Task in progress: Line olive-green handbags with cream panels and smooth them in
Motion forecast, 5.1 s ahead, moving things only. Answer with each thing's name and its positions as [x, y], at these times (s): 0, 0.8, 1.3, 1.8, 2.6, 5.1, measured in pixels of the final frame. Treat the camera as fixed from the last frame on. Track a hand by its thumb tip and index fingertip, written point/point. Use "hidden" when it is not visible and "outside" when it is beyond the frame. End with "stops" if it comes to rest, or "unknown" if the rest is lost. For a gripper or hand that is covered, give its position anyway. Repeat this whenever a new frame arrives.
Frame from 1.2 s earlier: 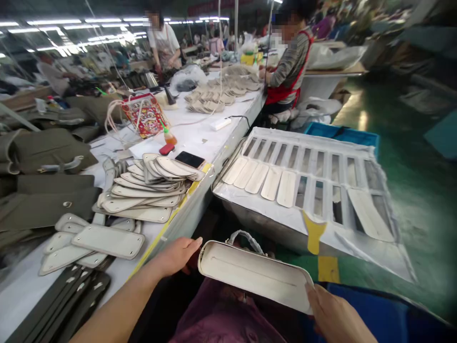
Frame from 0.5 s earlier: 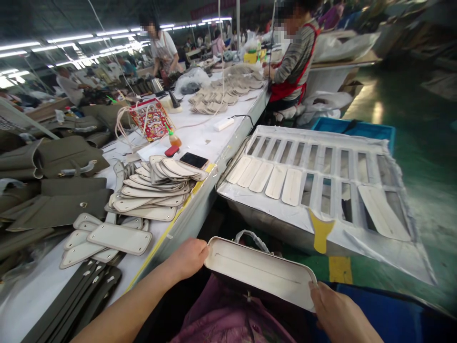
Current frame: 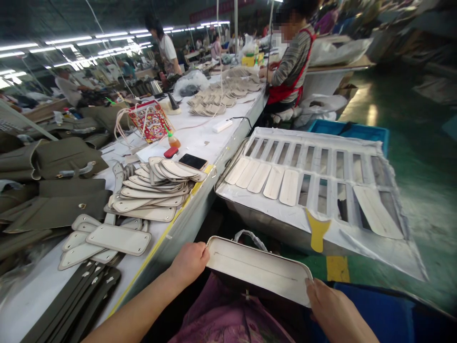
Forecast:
olive-green handbag with cream panel: [258, 273] [250, 272] [246, 270] [244, 269] [248, 273] hidden
left hand: [207, 247]/[204, 260] [212, 249]/[206, 253] [268, 296]/[292, 288] [270, 305]/[288, 287] [206, 245]/[201, 248] [232, 256]/[247, 254]
right hand: [309, 288]/[307, 301] [311, 288]/[315, 308] [310, 285]/[308, 303] [309, 279]/[310, 298] [293, 282]/[307, 300] [249, 254]/[244, 258]

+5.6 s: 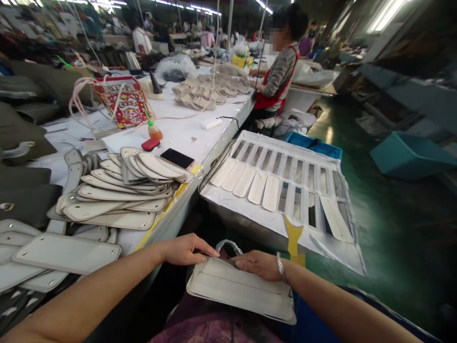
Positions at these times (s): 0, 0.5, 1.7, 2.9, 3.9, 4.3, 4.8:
olive-green handbag with cream panel: [241, 291] [241, 288] [257, 295] [245, 292] [239, 292] [246, 290] [249, 288]
left hand: [207, 261]/[223, 258] [203, 259]/[215, 253] [245, 307]/[248, 290] [276, 323]/[276, 329] [274, 317]/[274, 320] [258, 319]/[250, 320] [252, 302]/[249, 301]
right hand: [238, 263]/[227, 269] [217, 256]/[210, 262] [325, 314]/[318, 317] [303, 332]/[296, 336] [283, 313]/[279, 342] [283, 312]/[268, 333] unknown

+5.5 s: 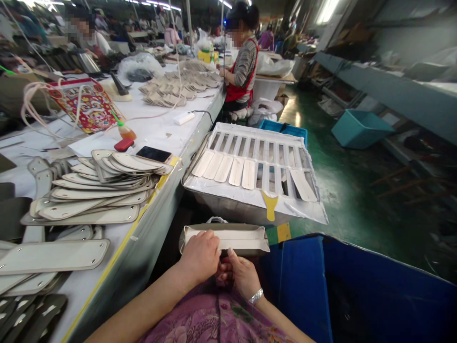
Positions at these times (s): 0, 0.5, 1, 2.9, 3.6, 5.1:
olive-green handbag with cream panel: [226, 241] [222, 241] [215, 235] [232, 243] [227, 237] [229, 241]
yellow plastic scraper tool: [270, 206] [270, 206] [270, 206] [297, 227] [266, 239] [278, 248]
left hand: [219, 250]/[215, 253] [199, 245]/[197, 249] [183, 241]/[183, 245] [261, 248]/[260, 225] [262, 210]/[260, 232] [266, 218]/[266, 231]
right hand: [228, 246]/[225, 261] [215, 244]/[211, 259] [194, 239]/[191, 255] [306, 216]/[308, 229] [264, 210]/[270, 225] [276, 215]/[286, 235]

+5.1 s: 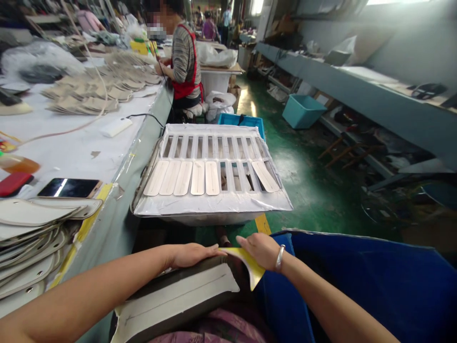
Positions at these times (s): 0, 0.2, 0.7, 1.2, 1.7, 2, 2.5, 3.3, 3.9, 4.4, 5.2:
olive-green handbag with cream panel: [177, 299] [175, 307] [181, 302] [174, 303] [176, 303] [171, 304] [168, 307] [167, 308] [165, 307] [165, 305] [162, 318]
yellow plastic scraper tool: [248, 263] [265, 245] [244, 254] [281, 318] [257, 294] [253, 297] [246, 300] [272, 289] [256, 252] [266, 275] [178, 288]
left hand: [221, 248]/[228, 256] [225, 256]/[232, 258] [228, 263]/[229, 267] [234, 298]/[230, 251] [228, 292]/[236, 247] [222, 299]/[236, 252] [232, 332]/[230, 254] [225, 312]/[221, 260] [225, 306]/[222, 259] [225, 307]/[222, 262] [71, 318]/[109, 285]
right hand: [234, 236]/[250, 257] [258, 216]/[254, 247] [246, 222]/[239, 252] [271, 305]/[264, 301] [248, 293]/[253, 290] [242, 289]/[243, 289] [236, 288]/[236, 290] [259, 282]/[255, 269] [249, 246]/[245, 241] [253, 272]/[248, 261] [166, 296]/[179, 283]

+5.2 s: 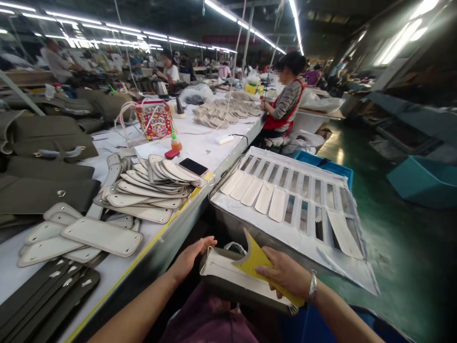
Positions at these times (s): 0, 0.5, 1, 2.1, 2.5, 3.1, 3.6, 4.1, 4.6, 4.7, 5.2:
olive-green handbag with cream panel: [243, 281] [246, 276] [247, 275] [246, 265] [242, 258] [247, 259] [248, 271] [238, 273] [235, 273] [235, 272] [246, 283]
yellow plastic scraper tool: [263, 268] [222, 241] [214, 241] [205, 234] [208, 230] [219, 236] [249, 253] [272, 283] [263, 299] [255, 306] [215, 327]
left hand: [201, 239]/[212, 236] [193, 235]/[205, 232] [193, 249]/[207, 253] [201, 252]/[208, 257] [205, 245]/[209, 259] [214, 241]/[220, 254] [209, 241]/[219, 241] [207, 252]/[218, 246] [211, 253]/[222, 248] [210, 253]/[219, 249] [199, 248]/[214, 245]
right hand: [257, 266]/[260, 266] [208, 227]/[217, 235] [196, 238]/[207, 239] [191, 249]/[198, 244] [196, 245]/[202, 240] [204, 240]/[211, 239] [231, 238]/[241, 247] [267, 259]/[273, 278] [260, 284]/[252, 277] [254, 289]/[246, 277] [215, 296]/[214, 302]

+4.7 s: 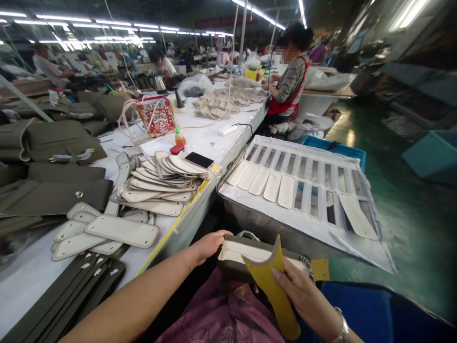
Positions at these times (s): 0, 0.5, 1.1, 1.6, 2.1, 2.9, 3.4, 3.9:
olive-green handbag with cream panel: [251, 257] [263, 266] [262, 266] [265, 263] [265, 258] [276, 250] [269, 258] [274, 259]
yellow plastic scraper tool: [275, 286] [238, 306] [239, 302] [227, 296] [220, 279] [234, 267] [222, 279] [224, 278]
left hand: [225, 241]/[234, 237] [215, 236]/[228, 233] [208, 241]/[222, 238] [208, 238]/[226, 233] [211, 235]/[226, 231] [229, 227]/[235, 225] [233, 238]/[233, 226] [248, 234]/[241, 237]
right hand: [274, 270]/[264, 261] [235, 278]/[233, 285] [240, 274]/[234, 296] [227, 272]/[222, 288] [223, 268]/[214, 281] [235, 261]/[223, 268] [225, 266]/[215, 279] [228, 259]/[221, 273]

